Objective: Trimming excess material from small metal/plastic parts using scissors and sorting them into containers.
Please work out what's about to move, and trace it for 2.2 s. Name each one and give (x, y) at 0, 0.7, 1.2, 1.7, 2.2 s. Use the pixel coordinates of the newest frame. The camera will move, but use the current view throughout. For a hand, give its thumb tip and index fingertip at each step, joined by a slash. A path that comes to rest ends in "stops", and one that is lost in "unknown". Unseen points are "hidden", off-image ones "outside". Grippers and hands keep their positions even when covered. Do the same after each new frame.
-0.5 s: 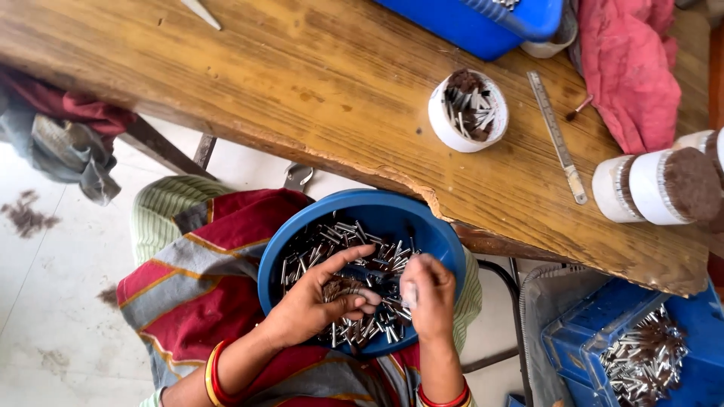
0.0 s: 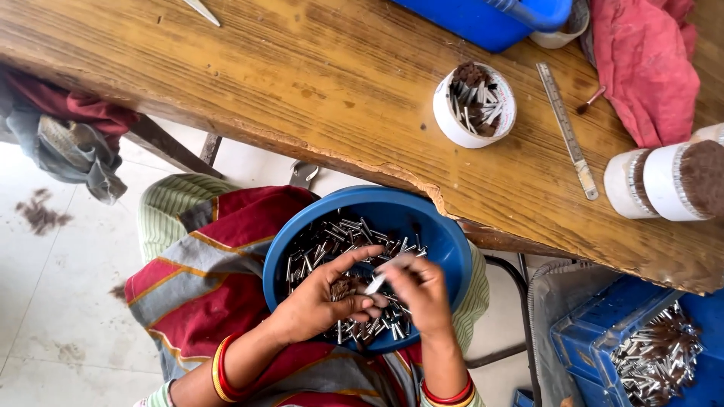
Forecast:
bunch of small metal tubes with brown bristles: (345, 289) (335, 282) (329, 283) (334, 286) (340, 289)
small silver metal tube: (376, 284) (365, 269) hidden hidden hidden
left hand: (369, 304)/(380, 250) (359, 288)/(362, 241) (335, 258)/(340, 248) (337, 289)/(343, 252) (358, 303)/(357, 243)
right hand: (387, 273)/(380, 277) (369, 269)/(368, 272) (420, 120)/(439, 117) (303, 322)/(287, 273) (377, 284)/(363, 276)

